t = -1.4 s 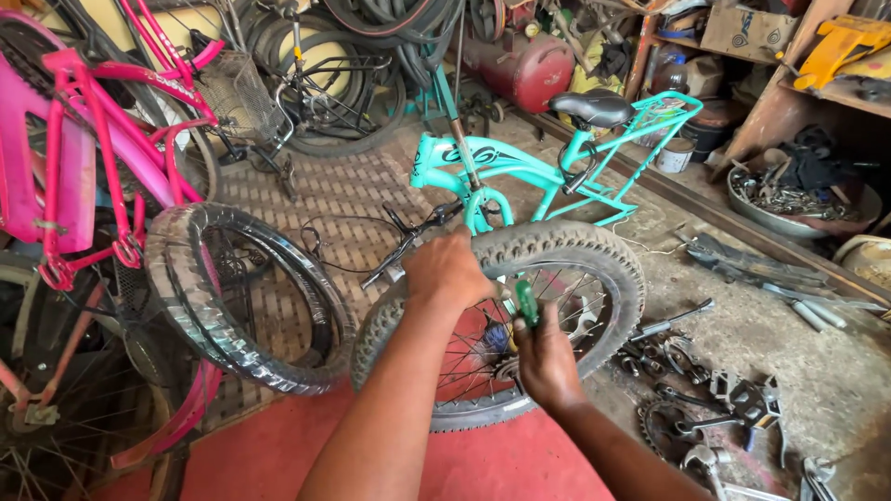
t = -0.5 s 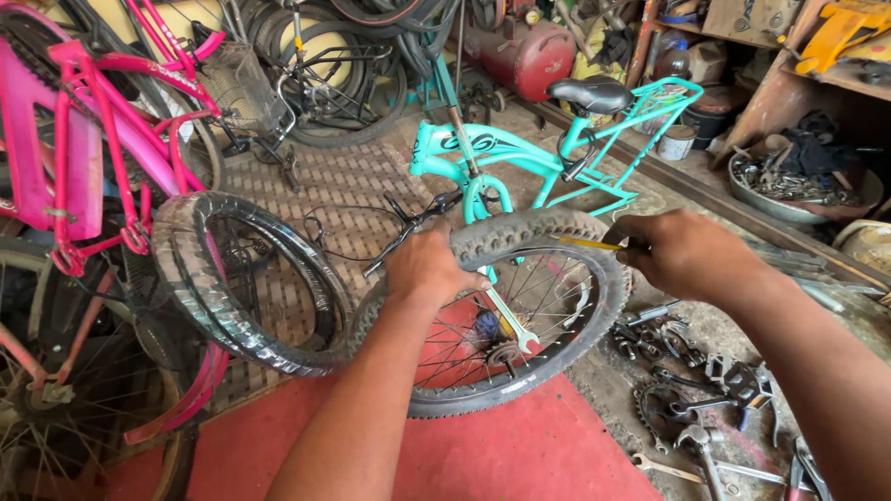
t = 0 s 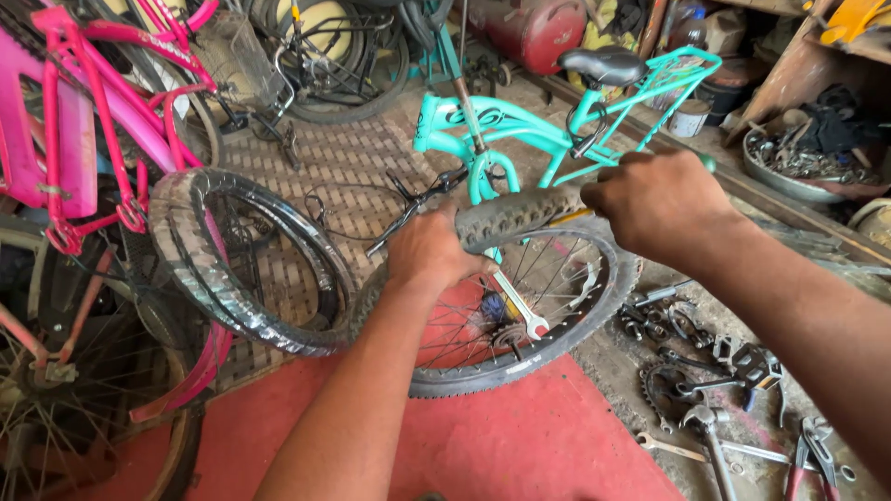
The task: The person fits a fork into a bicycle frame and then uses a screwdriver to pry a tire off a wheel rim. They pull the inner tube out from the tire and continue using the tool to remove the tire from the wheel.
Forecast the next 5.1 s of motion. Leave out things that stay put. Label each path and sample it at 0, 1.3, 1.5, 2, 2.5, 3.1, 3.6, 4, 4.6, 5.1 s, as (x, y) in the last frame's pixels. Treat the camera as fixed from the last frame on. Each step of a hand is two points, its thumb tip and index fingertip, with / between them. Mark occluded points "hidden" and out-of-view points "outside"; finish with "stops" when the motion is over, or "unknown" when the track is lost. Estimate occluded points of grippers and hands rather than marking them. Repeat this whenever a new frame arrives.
spoked bicycle wheel with knobby tire: (494, 295) (469, 303) (472, 303) (479, 304) (474, 300) (464, 294) (462, 293) (460, 298) (458, 301) (451, 304)
green-handled screwdriver with yellow shaft: (613, 199) (517, 274) (546, 240) (558, 231) (589, 206) (561, 211) (546, 211) (546, 224) (514, 294) (514, 278)
left hand: (491, 274)/(453, 212) (444, 275)/(403, 235) (443, 273)/(404, 237) (446, 281)/(411, 244) (435, 279)/(393, 239) (427, 280)/(387, 242) (434, 284)/(393, 251) (433, 285)/(393, 249) (431, 282)/(391, 247) (413, 285)/(368, 255)
right hand: (616, 208)/(601, 206) (518, 290)/(515, 271) (563, 245)/(546, 232) (578, 240)/(554, 228) (620, 212)/(592, 197) (566, 214)/(559, 205) (556, 208)/(541, 205) (568, 230)/(555, 225) (509, 297)/(510, 292) (524, 269)/(508, 287)

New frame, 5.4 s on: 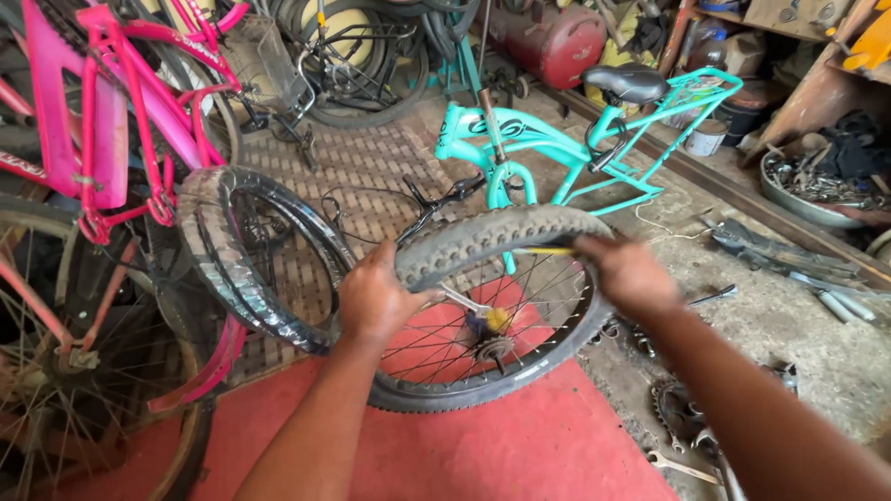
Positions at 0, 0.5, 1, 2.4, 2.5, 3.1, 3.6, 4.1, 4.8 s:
spoked bicycle wheel with knobby tire: (480, 309) (487, 305) (488, 304) (530, 302) (529, 301) (513, 303) (526, 300) (515, 304) (509, 305)
green-handled screwdriver with yellow shaft: (574, 252) (606, 244) (605, 241) (653, 220) (649, 221) (641, 240) (652, 221) (635, 215) (637, 238)
left hand: (441, 296)/(393, 253) (441, 294)/(395, 263) (447, 294)/(398, 250) (586, 241)/(563, 221) (583, 241)/(561, 219) (565, 242)/(547, 210) (569, 239)/(556, 219) (568, 243)/(551, 222) (553, 241)/(540, 221)
right hand: (595, 262)/(581, 252) (606, 254)/(607, 233) (605, 248)/(600, 234) (645, 226)/(634, 223) (648, 230)/(631, 228) (631, 250)/(619, 249) (638, 229)/(628, 225) (624, 226)/(613, 228) (624, 244)/(598, 239)

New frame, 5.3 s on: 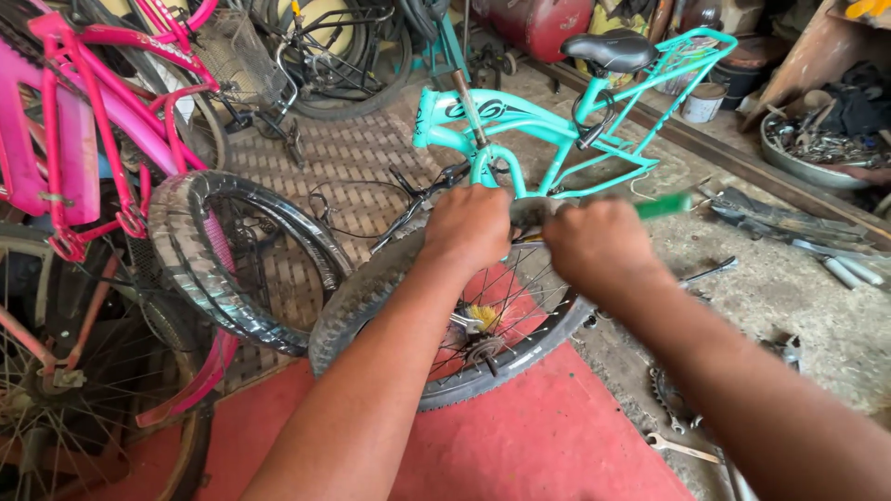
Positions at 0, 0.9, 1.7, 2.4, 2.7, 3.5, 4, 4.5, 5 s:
spoked bicycle wheel with knobby tire: (465, 306) (460, 303) (470, 310) (449, 316) (403, 326) (406, 333) (400, 326) (403, 325) (367, 328)
green-handled screwdriver with yellow shaft: (592, 223) (586, 273) (543, 324) (523, 327) (564, 286) (503, 217) (497, 198) (496, 284) (532, 282)
left hand: (498, 230)/(498, 216) (507, 234)/(497, 211) (531, 256)/(510, 191) (418, 279)/(401, 221) (429, 263)/(401, 204) (433, 269)/(412, 243) (435, 260)/(415, 240) (426, 258)/(407, 233) (390, 244)/(372, 190)
right hand: (565, 244)/(567, 243) (553, 257)/(552, 260) (528, 309)/(537, 293) (509, 298)/(515, 314) (557, 290)/(560, 282) (482, 241)/(471, 232) (481, 240)/(479, 233) (474, 279)/(478, 274) (516, 287)/(516, 267)

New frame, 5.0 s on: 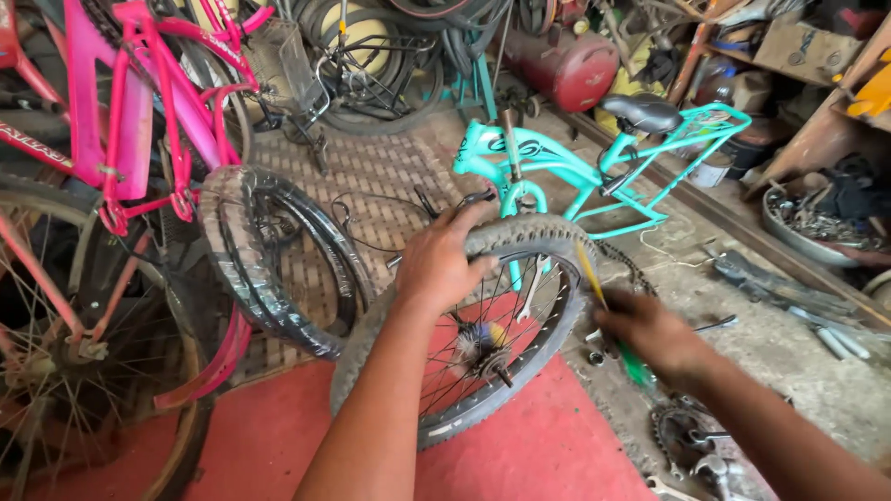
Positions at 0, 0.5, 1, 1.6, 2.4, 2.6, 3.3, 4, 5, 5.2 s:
spoked bicycle wheel with knobby tire: (466, 331) (509, 332) (509, 332) (509, 332) (497, 334) (491, 336) (494, 340) (499, 350) stops
green-handled screwdriver with yellow shaft: (607, 312) (522, 257) (495, 243) (506, 238) (661, 265) (632, 254) (592, 246) (583, 251) (598, 305) (595, 309)
left hand: (494, 259)/(484, 209) (486, 193)/(505, 196) (445, 191)/(469, 196) (476, 189)/(496, 195) (523, 284)/(506, 239) (521, 280)/(510, 244) (526, 288)/(522, 253) (522, 287)/(520, 257) (516, 282)/(515, 251) (513, 280)/(509, 250)
right hand: (595, 313)/(590, 297) (523, 283)/(534, 266) (523, 258)/(514, 269) (528, 243)/(515, 255) (679, 283)/(659, 251) (653, 267)/(623, 243) (604, 242)/(595, 237) (611, 242)/(598, 246) (605, 312)/(605, 308) (601, 321)/(596, 306)

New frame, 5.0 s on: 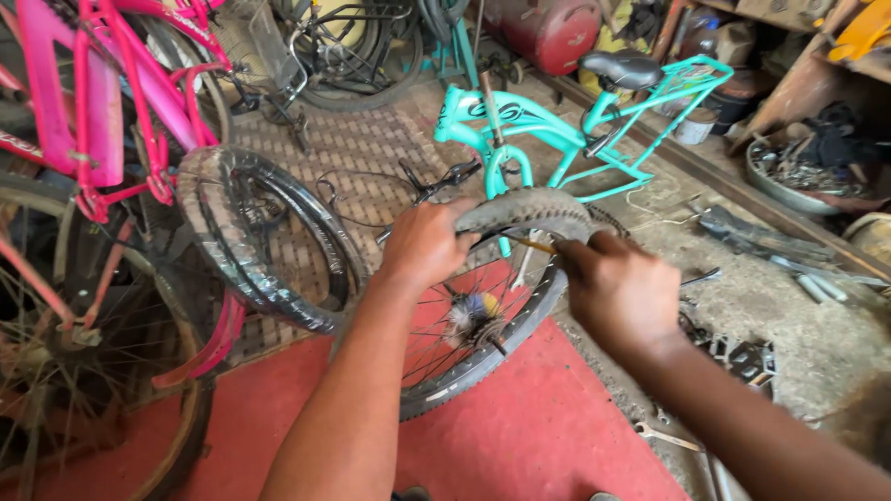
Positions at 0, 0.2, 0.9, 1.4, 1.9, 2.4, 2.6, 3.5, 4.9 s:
spoked bicycle wheel with knobby tire: (471, 303) (467, 304) (441, 294) (445, 294) (443, 294) (469, 280) (473, 284) (492, 277) (488, 280)
green-handled screwdriver with yellow shaft: (555, 252) (553, 256) (541, 230) (522, 193) (521, 270) (560, 216) (502, 273) (602, 204) (552, 267)
left hand: (477, 237)/(475, 206) (474, 235)/(469, 206) (469, 235)/(454, 180) (474, 231)/(461, 207) (468, 237)/(447, 199) (438, 250)/(414, 200) (474, 235)/(442, 198) (509, 233)/(476, 218) (499, 243)/(480, 213)
right hand: (563, 258)/(563, 254) (559, 267)/(554, 253) (556, 244)/(539, 229) (546, 182)/(524, 189) (523, 279)/(522, 265) (568, 242)/(557, 231) (501, 280)/(499, 277) (611, 216)/(591, 202) (552, 278)/(549, 263)

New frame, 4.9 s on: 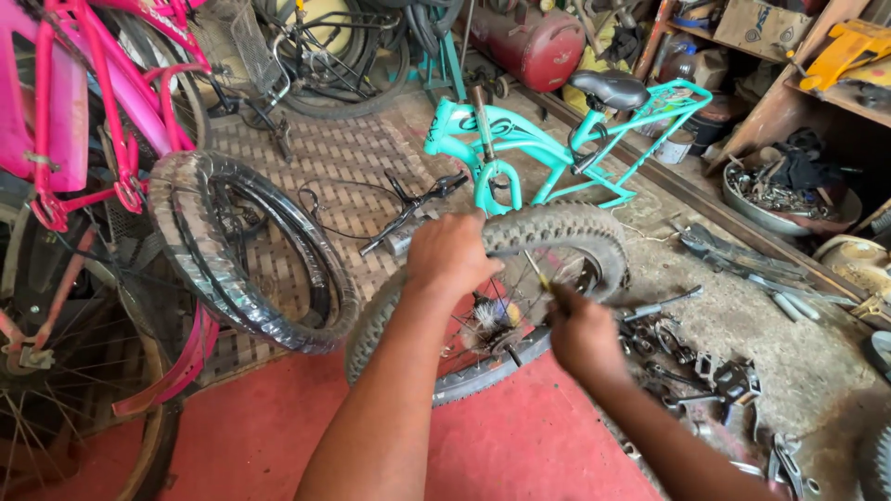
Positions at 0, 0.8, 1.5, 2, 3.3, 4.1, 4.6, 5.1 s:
spoked bicycle wheel with knobby tire: (487, 306) (522, 304) (539, 297) (524, 291) (535, 302) (545, 296) (516, 319) (515, 312)
green-handled screwdriver with yellow shaft: (553, 291) (625, 301) (613, 330) (673, 266) (614, 266) (612, 303) (619, 251) (616, 230)
left hand: (500, 267)/(480, 234) (501, 263)/(482, 236) (533, 244)/(511, 215) (536, 241)/(503, 217) (548, 266)/(529, 224) (482, 284)/(458, 255) (519, 261)/(500, 216) (536, 259)/(515, 223)
right hand: (553, 303)/(549, 287) (614, 300)/(615, 290) (610, 319)/(609, 323) (683, 272)/(662, 253) (622, 280)/(615, 274) (607, 313)/(608, 306) (614, 263)/(588, 246) (619, 235)/(585, 234)

